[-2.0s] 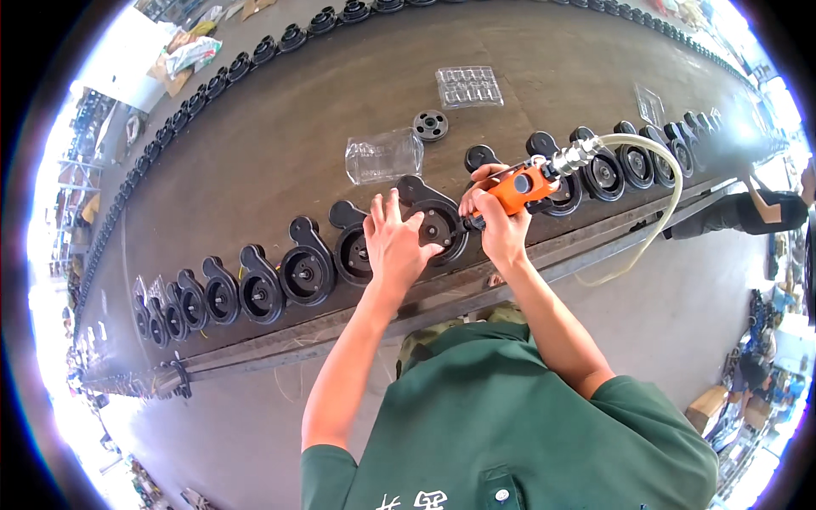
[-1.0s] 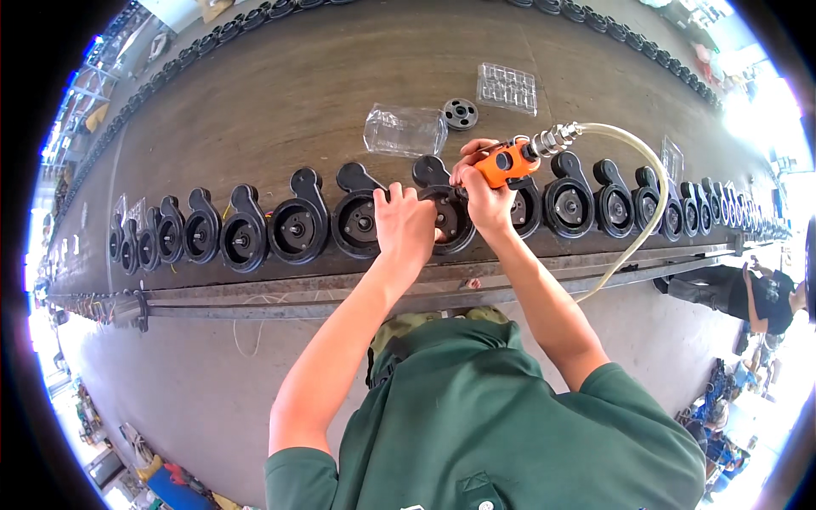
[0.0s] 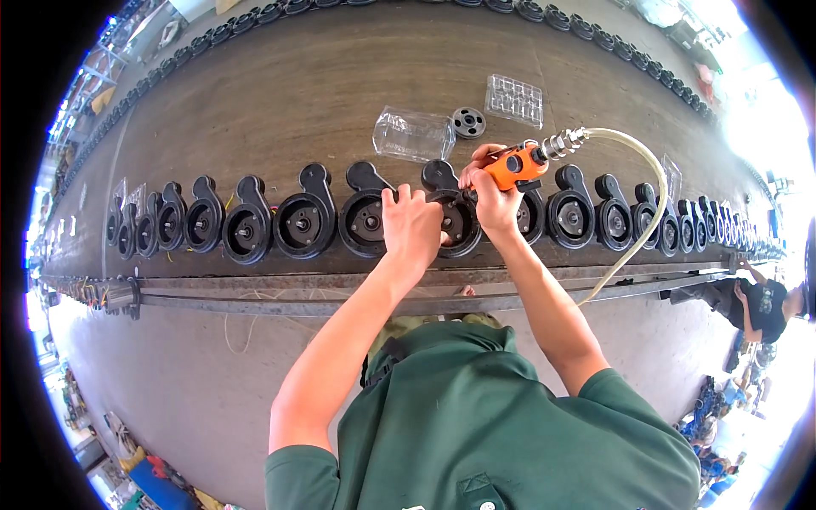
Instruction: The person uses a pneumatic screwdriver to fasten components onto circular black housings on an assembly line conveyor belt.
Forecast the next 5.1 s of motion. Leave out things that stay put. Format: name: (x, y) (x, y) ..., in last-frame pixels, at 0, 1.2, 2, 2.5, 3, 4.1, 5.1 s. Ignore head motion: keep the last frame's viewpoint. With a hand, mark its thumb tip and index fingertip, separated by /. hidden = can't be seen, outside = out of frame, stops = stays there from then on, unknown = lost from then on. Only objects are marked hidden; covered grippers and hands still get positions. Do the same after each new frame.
orange pneumatic screwdriver with air hose: (516, 166) (464, 176) (516, 172) (501, 168) (482, 157) (520, 198) (499, 211)
right hand: (471, 169)/(478, 157) (442, 180)/(447, 164) (472, 170)/(479, 158) (460, 173)/(464, 161) (447, 171)/(450, 167) (477, 206)/(479, 188) (457, 213)/(458, 196)

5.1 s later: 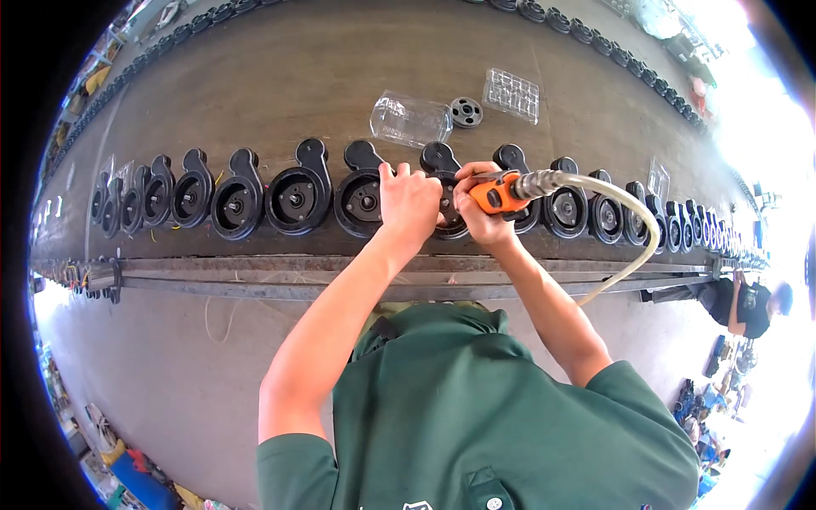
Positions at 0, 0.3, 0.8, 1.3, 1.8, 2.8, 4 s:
orange pneumatic screwdriver with air hose: (500, 194) (527, 194) (525, 190) (501, 192) (535, 177) (508, 164) (491, 160)
left hand: (435, 216)/(426, 200) (436, 219)/(426, 201) (435, 219)/(427, 199) (435, 216)/(427, 200) (440, 241)/(427, 230) (433, 222)/(426, 223) (437, 217)/(421, 213)
right hand: (458, 194)/(460, 177) (481, 195)/(485, 177) (479, 193)/(483, 177) (457, 199)/(463, 184) (483, 175)/(487, 154) (464, 167)/(466, 151) (445, 170)/(444, 152)

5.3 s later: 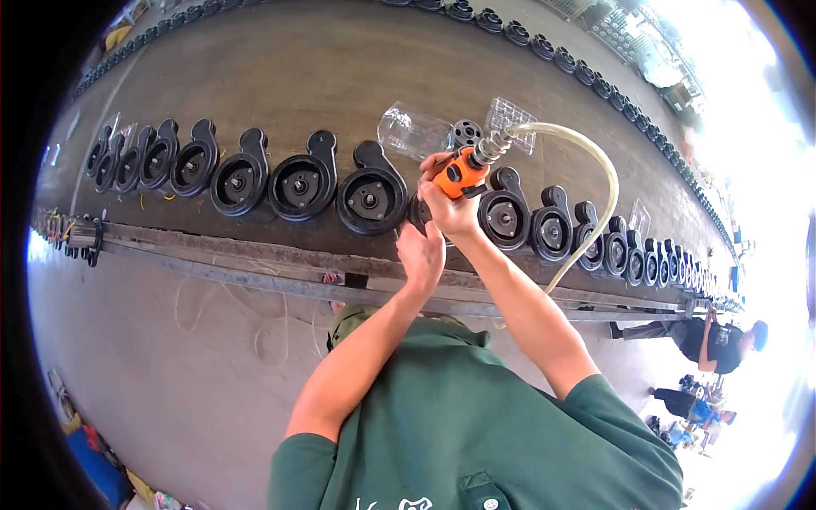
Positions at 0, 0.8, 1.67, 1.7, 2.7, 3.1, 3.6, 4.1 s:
orange pneumatic screwdriver with air hose: (462, 173) (516, 212) (601, 265) (601, 268) (577, 232) (563, 221) (575, 196) (564, 192)
left hand: (430, 224)/(417, 223) (423, 225)/(416, 231) (494, 237)/(488, 223) (493, 231)/(488, 213) (483, 238)/(487, 204) (483, 236)/(480, 212) stops
right hand: (425, 185)/(431, 168) (472, 208)/(477, 194) (568, 242)/(576, 231) (571, 245)/(576, 237) (551, 216)/(556, 204) (534, 209)/(543, 200) (543, 184)/(551, 176) (534, 184)/(542, 176)

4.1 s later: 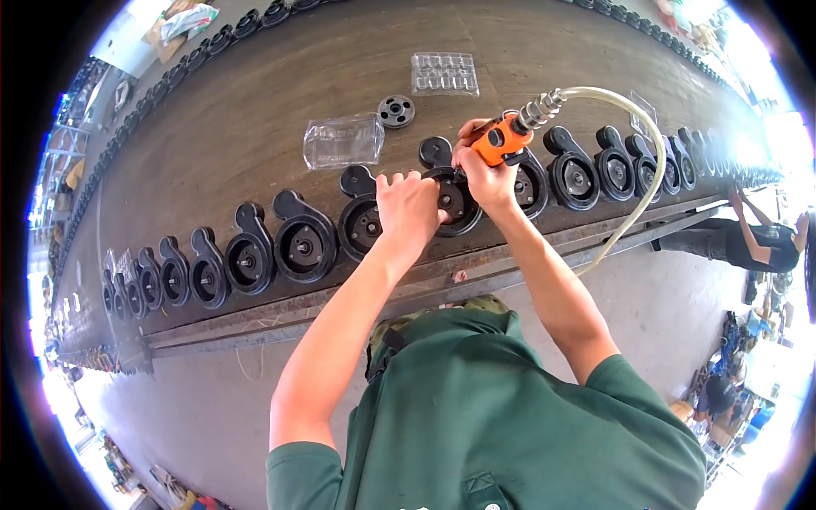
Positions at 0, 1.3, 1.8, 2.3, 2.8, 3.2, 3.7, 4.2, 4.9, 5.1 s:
orange pneumatic screwdriver with air hose: (502, 139) (488, 135) (490, 131) (478, 125) (524, 152) (527, 162) (506, 183) (502, 153) (454, 161) (450, 157)
left hand: (441, 217)/(430, 197) (443, 216)/(431, 197) (445, 215)/(429, 199) (442, 213)/(435, 190) (442, 212)/(433, 192) (442, 214)/(433, 191) (443, 212)/(433, 192) (440, 234)/(409, 176) (440, 232)/(409, 182) (442, 234)/(412, 182)
right hand: (461, 147)/(465, 134) (447, 146)/(454, 136) (448, 144)/(451, 135) (442, 142)/(443, 137) (474, 162)/(475, 143) (483, 174)/(481, 156) (463, 190)/(467, 172) (455, 165)/(455, 146) (417, 179)/(422, 168) (414, 177)/(419, 164)

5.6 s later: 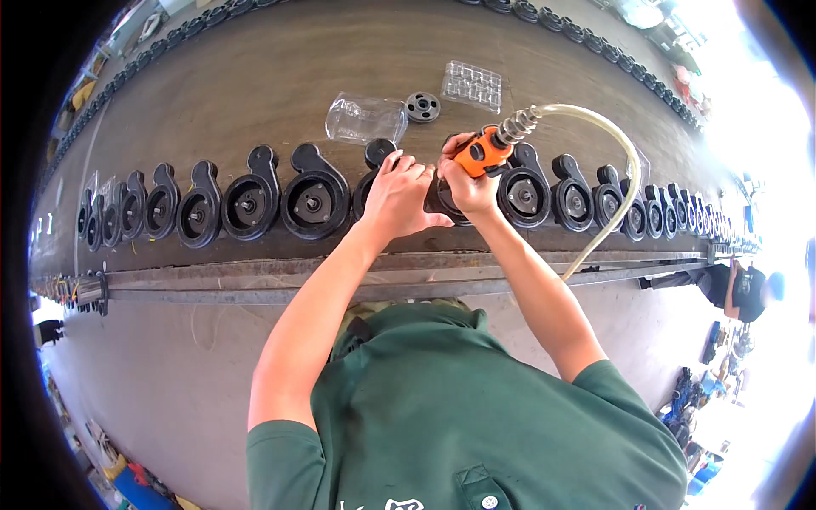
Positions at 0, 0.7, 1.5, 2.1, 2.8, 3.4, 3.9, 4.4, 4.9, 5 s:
orange pneumatic screwdriver with air hose: (482, 152) (536, 145) (533, 158) (510, 139) (535, 177) (534, 195) (543, 194) (523, 199) (521, 192) (517, 188)
left hand: (447, 223)/(429, 169) (447, 224)/(444, 189) (447, 226)/(442, 193) stops
right hand: (444, 162)/(450, 151) (492, 144)/(500, 131) (490, 154)/(495, 140) (474, 149)/(477, 135) (493, 174)/(496, 155) (492, 190)/(495, 173) (500, 190)/(504, 170) (479, 198)/(484, 181) (479, 192)/(483, 176) (478, 187)/(484, 171)

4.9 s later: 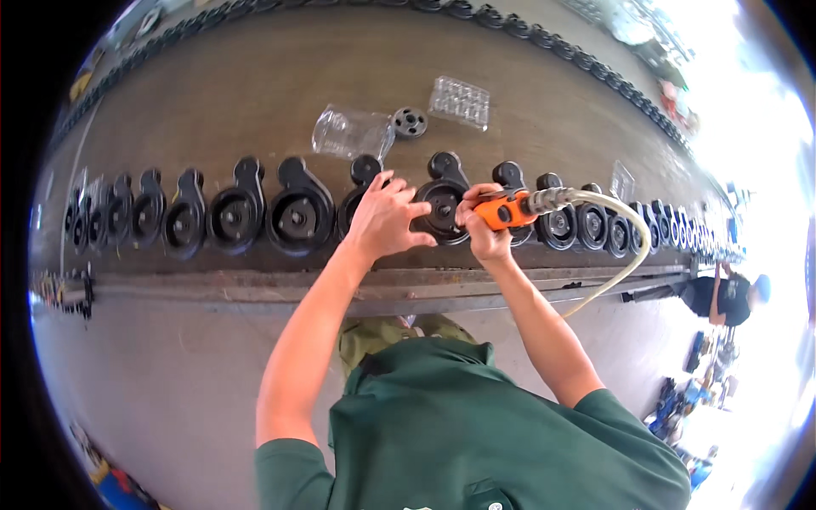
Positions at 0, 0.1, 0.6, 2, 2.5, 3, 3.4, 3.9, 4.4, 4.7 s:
orange pneumatic screwdriver with air hose: (505, 212) (501, 207) (619, 252) (565, 197) (568, 179) (556, 176) (548, 168) (545, 169) (544, 165) (547, 160)
left hand: (429, 242)/(424, 210) (429, 244)/(424, 212) (480, 222)/(479, 196) (487, 231)/(481, 208) stops
right hand: (464, 211)/(468, 195) (462, 206)/(469, 190) (585, 232)/(591, 216) (535, 192)/(539, 181) (538, 176)/(541, 162) (526, 175)/(532, 167) (521, 172)/(525, 165) (523, 175)/(525, 167) (519, 170)/(523, 162) (521, 169)/(521, 163)

